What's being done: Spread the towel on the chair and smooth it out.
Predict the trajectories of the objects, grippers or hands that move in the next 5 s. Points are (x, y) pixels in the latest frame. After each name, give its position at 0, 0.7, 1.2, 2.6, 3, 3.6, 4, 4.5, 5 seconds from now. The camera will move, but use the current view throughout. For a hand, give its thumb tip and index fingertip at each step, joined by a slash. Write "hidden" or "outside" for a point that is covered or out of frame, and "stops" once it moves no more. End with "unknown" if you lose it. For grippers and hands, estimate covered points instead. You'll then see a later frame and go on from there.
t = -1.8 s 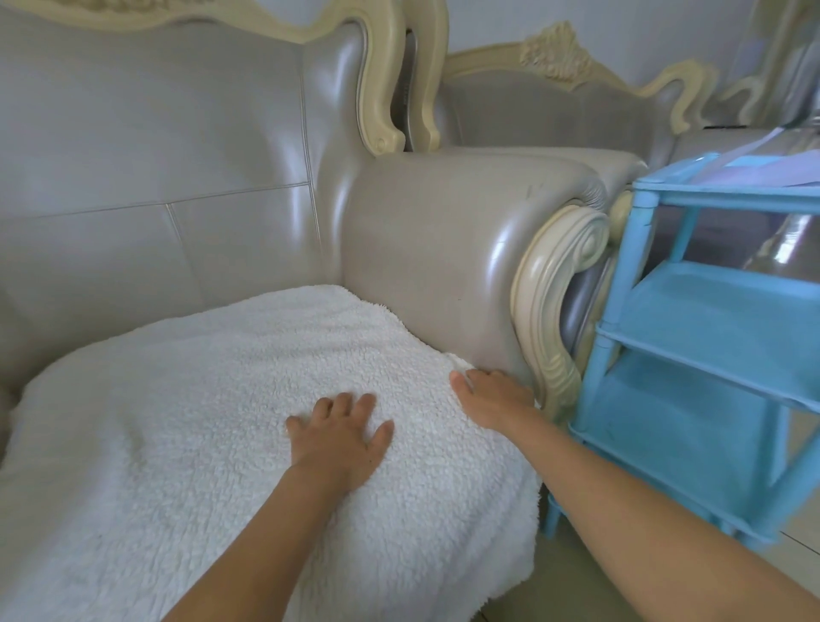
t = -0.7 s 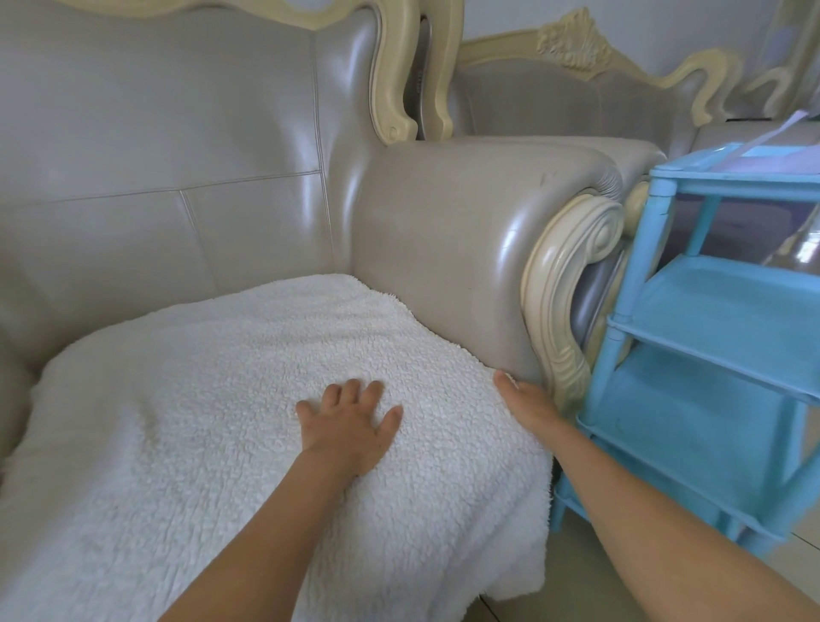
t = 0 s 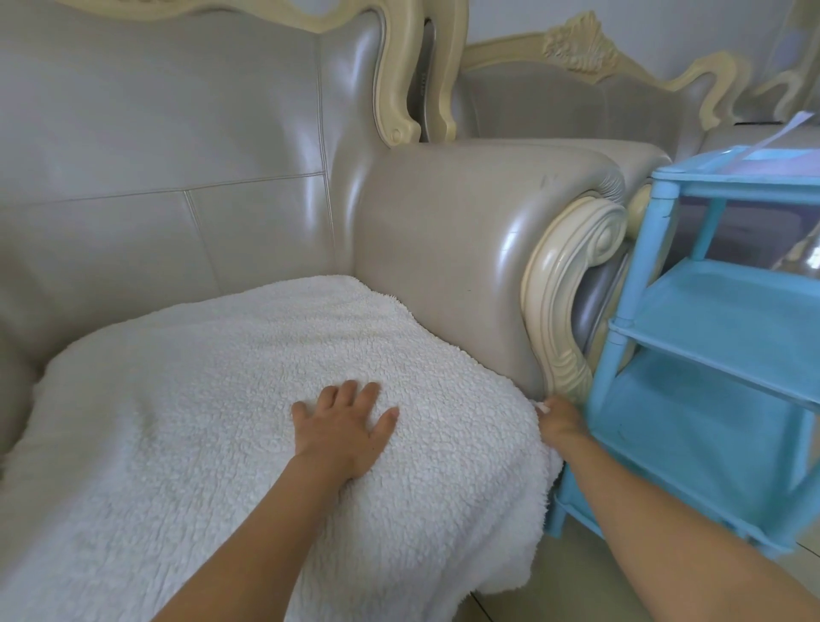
white fluffy towel: (292, 431) (284, 440) (284, 440) (297, 451) (315, 447) (269, 463) (257, 488) (226, 514) (173, 557)
left hand: (394, 406)/(378, 376) (391, 414)/(371, 380) (402, 407)/(395, 385) (300, 423)/(308, 429) (94, 494)/(82, 494) (18, 598)/outside outside outside outside
right hand: (532, 408)/(531, 421) (536, 388)/(525, 400) (542, 402)/(543, 423) (320, 415)/(323, 411) (115, 487)/(115, 476) outside outside outside outside

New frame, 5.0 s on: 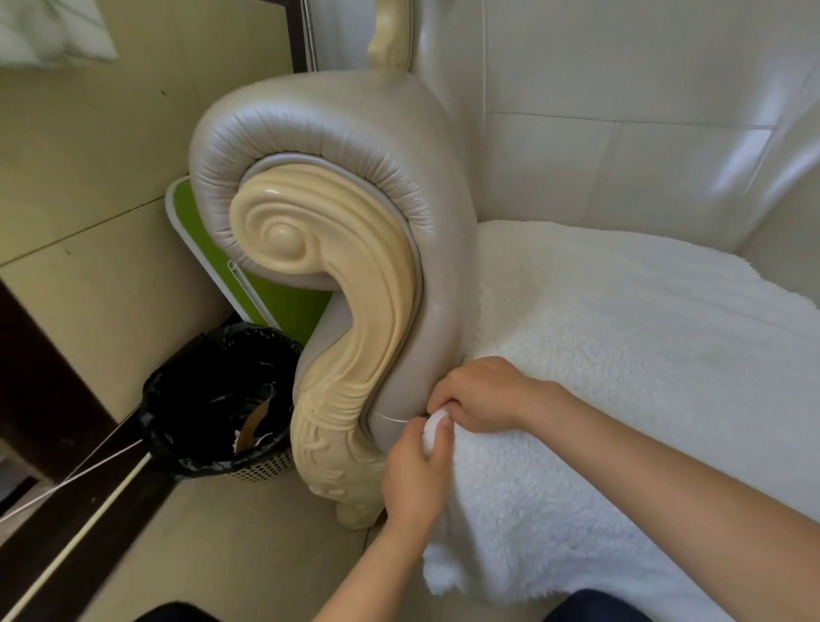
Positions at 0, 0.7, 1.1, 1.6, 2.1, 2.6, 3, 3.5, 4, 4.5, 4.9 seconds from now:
white fluffy towel: (621, 398) (618, 393) (656, 388) (642, 367) (660, 342) (657, 340) (664, 337) (607, 319) (589, 306) (583, 307) (578, 309)
left hand: (448, 416)/(444, 443) (430, 432)/(422, 446) (509, 399)/(522, 384) (623, 329)/(601, 306) (633, 341)/(609, 315) (598, 327)/(567, 314) (653, 293)/(635, 280) (672, 279)/(654, 272) (671, 266)/(646, 278) (668, 265)/(642, 273) (666, 266)/(639, 274)
right hand: (442, 403)/(432, 415) (424, 416)/(422, 422) (510, 331)/(510, 329) (627, 319)/(636, 305) (642, 333)/(644, 309) (639, 333)/(637, 308) (667, 301)/(654, 306) (707, 266)/(704, 272) (701, 251)/(708, 251) (689, 246)/(701, 248) (684, 244)/(706, 253)

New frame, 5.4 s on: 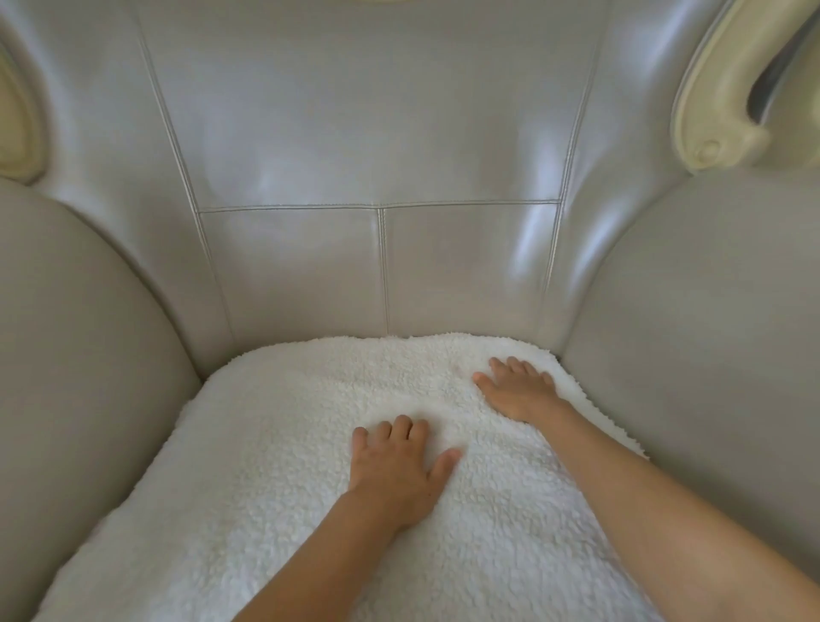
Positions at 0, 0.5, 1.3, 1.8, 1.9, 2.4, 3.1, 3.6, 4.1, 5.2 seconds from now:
white fluffy towel: (372, 490) (374, 561) (381, 573) (393, 523) (390, 509) (385, 499) (390, 486) (391, 490) (401, 553) outside
left hand: (456, 446)/(426, 423) (466, 545)/(435, 479) (337, 527)/(306, 475) (378, 423)/(367, 386) (383, 414)/(374, 381) (297, 399)/(276, 380) (345, 384)/(334, 363) (271, 396)/(244, 381) (333, 486)/(315, 436) outside
right hand: (478, 372)/(493, 355) (526, 445)/(538, 412) (532, 442)/(548, 413) (400, 413)/(404, 377) (396, 405)/(399, 375) (514, 379)/(526, 370) (392, 374)/(401, 355) (504, 370)/(525, 360) (375, 497)/(391, 444) outside

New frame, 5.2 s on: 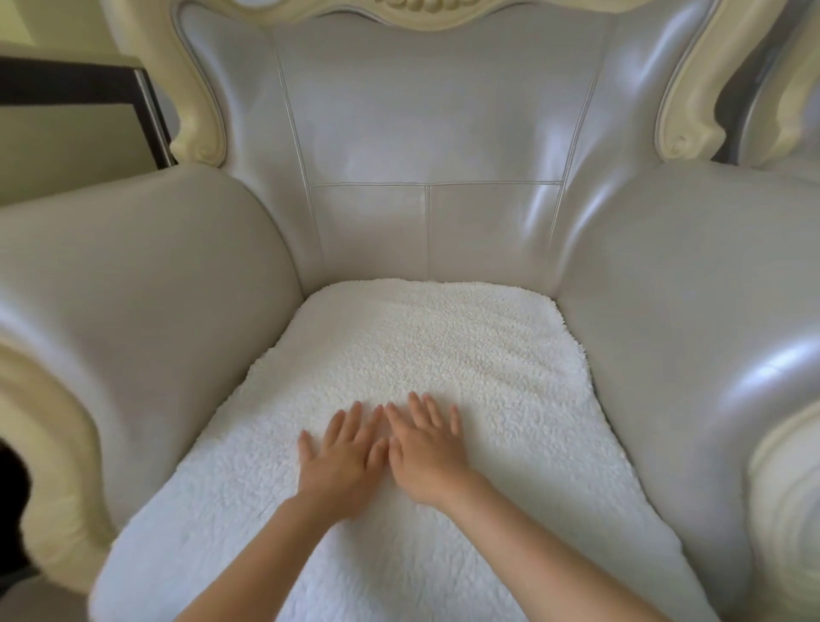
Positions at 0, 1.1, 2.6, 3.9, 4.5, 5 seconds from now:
white fluffy towel: (416, 436) (388, 470) (400, 462) (388, 458) (384, 479) (358, 488)
left hand: (384, 435)/(378, 398) (392, 546)/(378, 450) (286, 394)/(266, 376) (289, 376)/(265, 362) (270, 416)/(257, 393) (245, 467)/(238, 427)
right hand: (390, 433)/(392, 396) (399, 485)/(415, 430) (272, 493)/(295, 466) (279, 486)/(300, 456) (266, 480)/(294, 432) (246, 485)/(292, 434)

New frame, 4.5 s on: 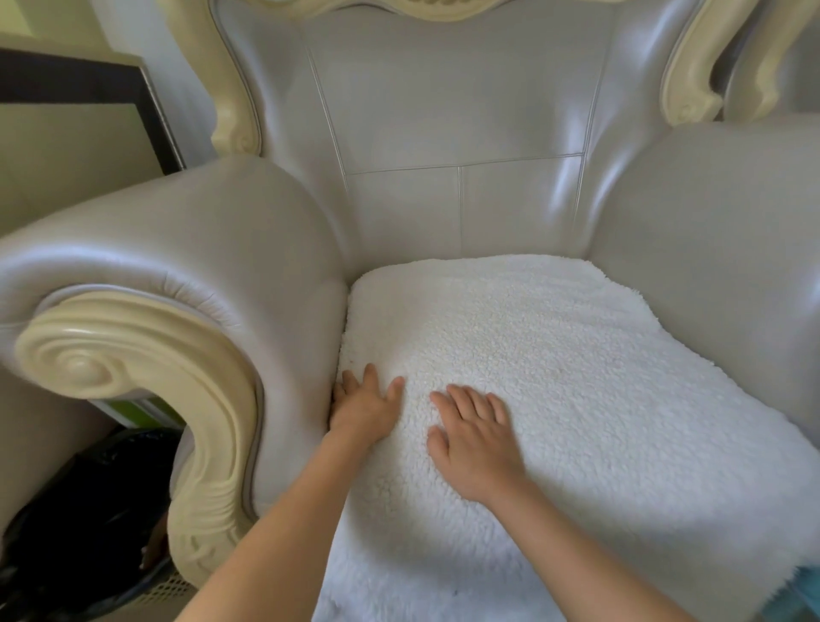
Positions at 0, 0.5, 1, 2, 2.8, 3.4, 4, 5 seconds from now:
white fluffy towel: (532, 410) (521, 417) (527, 422) (512, 428) (502, 408) (506, 400) stops
left hand: (398, 377)/(366, 363) (400, 420)/(371, 390) (404, 454)/(375, 416) (524, 505)/(502, 442) (682, 423)/(674, 401) (690, 443)/(692, 430) (772, 475)/(764, 463) (761, 504)/(784, 470)
right hand: (435, 424)/(433, 385) (428, 426)/(432, 386) (417, 463)/(435, 414) (515, 470)/(505, 445) (682, 398)/(688, 376) (733, 398)/(725, 385) (804, 423)/(803, 449) (800, 434)/(801, 452)

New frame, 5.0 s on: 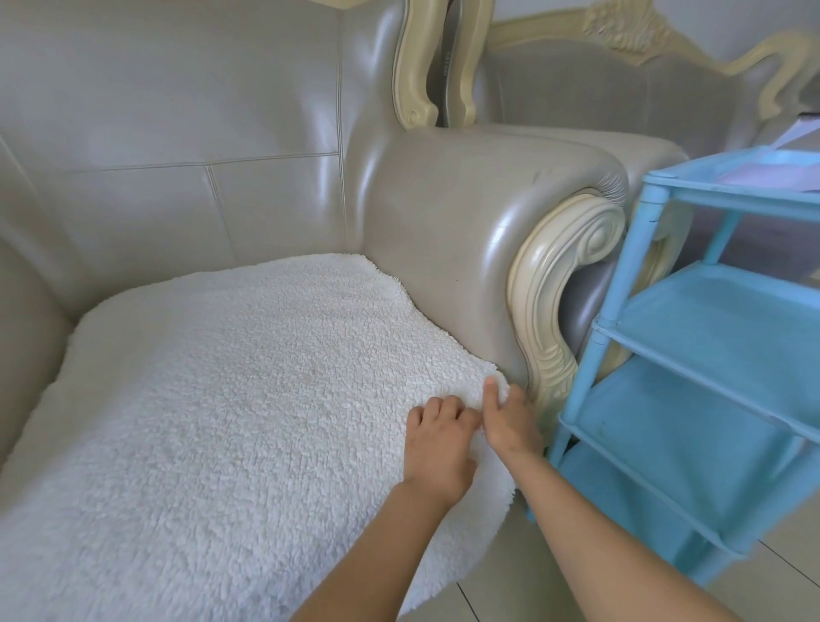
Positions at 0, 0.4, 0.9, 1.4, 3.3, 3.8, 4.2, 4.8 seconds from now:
left hand: (468, 447)/(480, 413) (466, 456)/(478, 411) (478, 452)/(482, 406) (478, 487)/(480, 493) (447, 518)/(453, 528) (447, 500)/(457, 505) (402, 411)/(419, 403) (380, 414)/(374, 389)
right hand: (494, 378)/(505, 390) (487, 452)/(474, 474) (486, 427)/(450, 463) (514, 447)/(474, 467) unknown

